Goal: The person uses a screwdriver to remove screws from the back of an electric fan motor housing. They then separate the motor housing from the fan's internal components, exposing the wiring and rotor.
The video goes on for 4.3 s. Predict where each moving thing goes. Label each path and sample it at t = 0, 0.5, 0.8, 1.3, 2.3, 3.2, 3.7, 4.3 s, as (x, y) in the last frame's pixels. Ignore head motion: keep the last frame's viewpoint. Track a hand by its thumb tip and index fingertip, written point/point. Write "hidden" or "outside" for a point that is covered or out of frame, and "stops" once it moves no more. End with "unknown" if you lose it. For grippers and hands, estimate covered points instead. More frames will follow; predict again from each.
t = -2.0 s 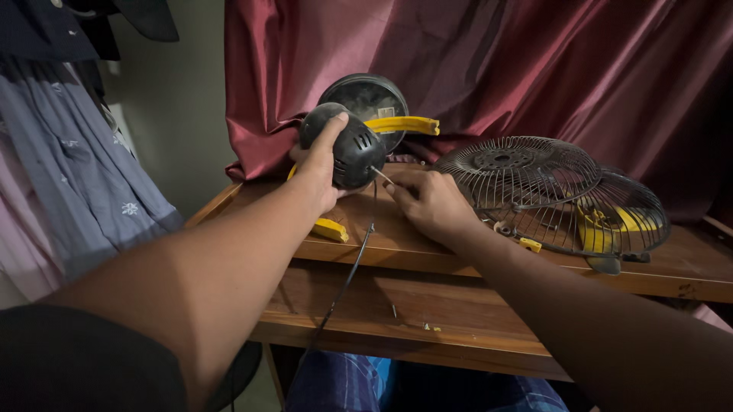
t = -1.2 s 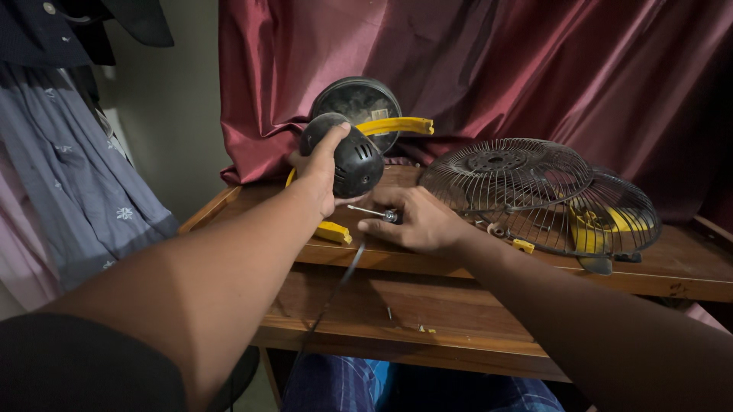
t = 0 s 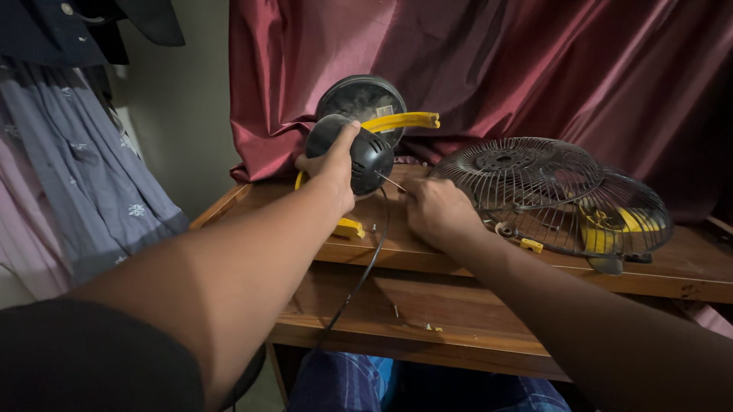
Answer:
screwdriver: (402, 189) (402, 188) (409, 189) (409, 192) (404, 191) (401, 190) (397, 193) (386, 215)
left hand: (356, 123)/(303, 159) (361, 126)/(302, 155) (359, 126)/(304, 154) (361, 126)/(303, 155) (361, 126)/(309, 152) (362, 126)/(303, 150) (362, 126)/(309, 152) (355, 127)/(315, 149)
right hand: (404, 194)/(406, 198) (404, 193)/(403, 187) (400, 196)/(404, 182) (406, 202)/(416, 185) (408, 194)/(412, 195) (399, 194)/(408, 190) (394, 206)/(398, 198) (371, 230)/(367, 209)

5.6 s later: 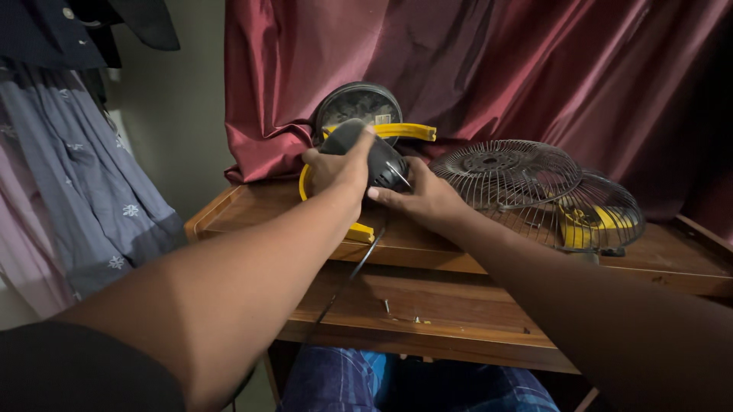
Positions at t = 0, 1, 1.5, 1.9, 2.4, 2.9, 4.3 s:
screwdriver: (403, 181) (406, 173) (406, 174) (406, 172) (416, 165) (408, 173) (398, 182)
black plastic motor housing: (372, 158) (368, 166) (367, 166) (368, 168) (374, 165) (375, 170) (393, 166)
metal fan motor with wiring: hidden hidden hidden hidden (314, 150) (309, 149) (342, 167)
left hand: (372, 131)/(320, 157) (328, 150)/(327, 157) (333, 152)/(321, 152) (327, 148)/(326, 149) (284, 144)/(295, 145) (273, 145)/(284, 127) (302, 152)/(313, 144)
right hand: (372, 196)/(405, 163) (378, 204)/(405, 149) (372, 206)/(400, 153) (375, 209)/(404, 153) (387, 201)/(410, 151) (389, 205)/(413, 152) (390, 195)/(385, 155)

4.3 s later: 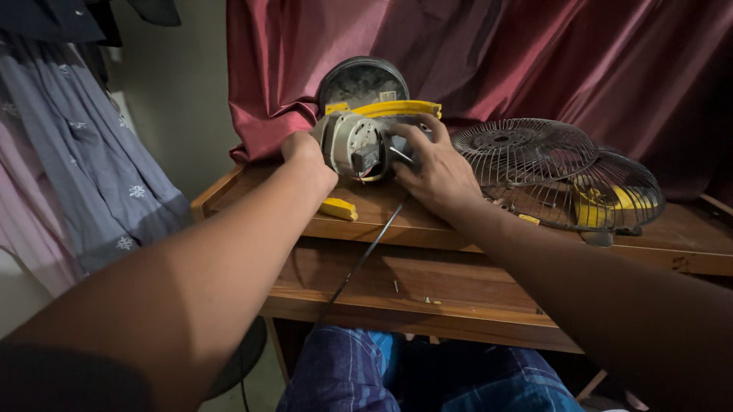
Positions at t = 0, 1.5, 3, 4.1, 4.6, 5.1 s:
metal fan motor with wiring: (349, 145) (369, 150) (353, 148) (361, 150) stops
left hand: (308, 130)/(319, 121) (364, 119)/(373, 127) (325, 112)/(337, 121) (342, 114)/(322, 137) (347, 112)/(344, 130) (353, 115)/(345, 131)
right hand: (399, 173)/(394, 131) (396, 161)/(407, 153) (415, 156)/(406, 150) (395, 166)/(381, 152) (396, 168)/(396, 157) (395, 166)/(402, 157)

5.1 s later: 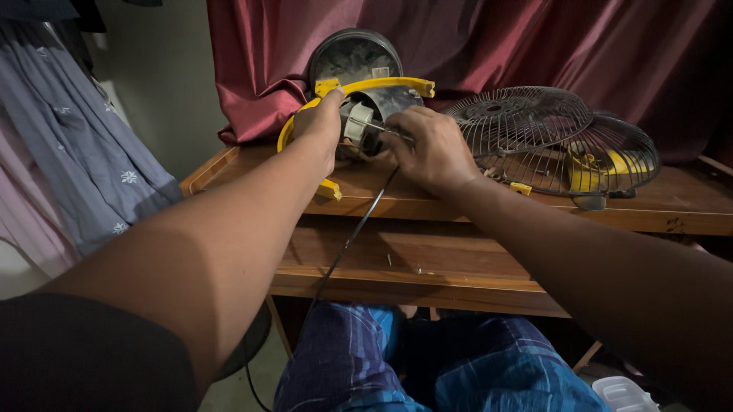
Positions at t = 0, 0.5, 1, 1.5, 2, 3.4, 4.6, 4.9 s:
left hand: (340, 90)/(333, 108) (342, 88)/(335, 107) (342, 88)/(336, 105) (354, 87)/(352, 96) (358, 83)/(352, 97) (353, 85)/(342, 113) (350, 87)/(349, 98) (352, 87)/(351, 99)
right hand: (384, 139)/(390, 129) (393, 128)/(398, 138) (388, 137)/(393, 141) (389, 128)/(388, 113) (389, 133)/(387, 116) (393, 128)/(394, 135) (394, 124)/(390, 130) (392, 122)/(391, 124)

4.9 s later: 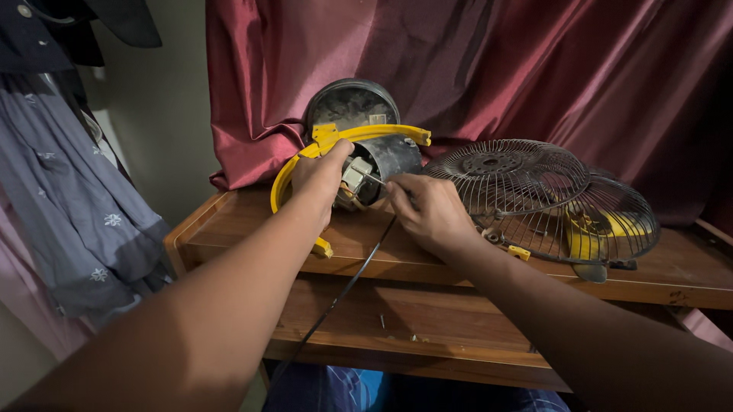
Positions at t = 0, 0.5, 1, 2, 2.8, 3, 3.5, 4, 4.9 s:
right hand: (388, 184)/(387, 184) (389, 185)/(388, 191) (390, 183)/(389, 190) (390, 192)/(382, 173) (392, 194)/(386, 170) (397, 189)/(387, 179) (395, 198)/(380, 172) (390, 188)/(383, 177) (392, 190)/(388, 178)

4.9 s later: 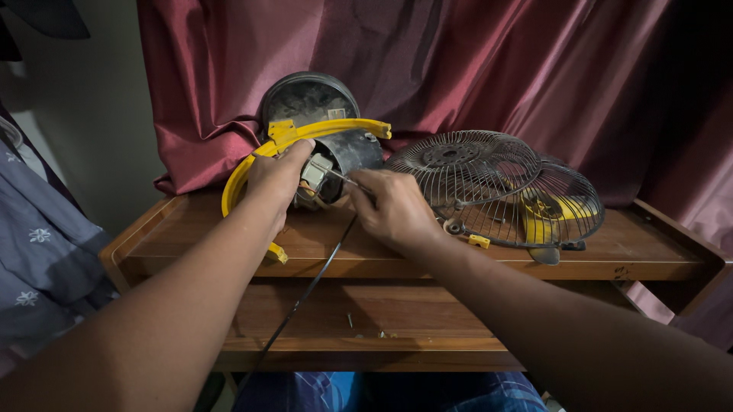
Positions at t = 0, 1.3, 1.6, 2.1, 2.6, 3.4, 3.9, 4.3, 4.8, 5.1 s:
screwdriver: (355, 184) (353, 185) (345, 180) (350, 182) (346, 176) (334, 171) (348, 179) (355, 178) (353, 176) (348, 179)
metal fan motor with wiring: (314, 177) (314, 178) (314, 178) (311, 178) (312, 177) (310, 175) (310, 177) (312, 178) (293, 173) (297, 174)
left hand: (309, 142)/(306, 148) (308, 143)/(305, 150) (309, 142)/(308, 148) (304, 143)/(307, 151) (305, 144)/(306, 150) (307, 141)/(305, 151) (308, 146)/(309, 149) (311, 140)/(308, 146) (274, 128)/(272, 149) (288, 136)/(305, 144)
right hand: (350, 187)/(345, 175) (343, 190)/(340, 171) (349, 181)/(350, 184) (342, 188)/(342, 169) (350, 186)/(344, 166) (349, 186)/(332, 166) (345, 183)/(345, 169) (356, 187)/(356, 169) (344, 188)/(359, 171) (346, 190)/(349, 178)

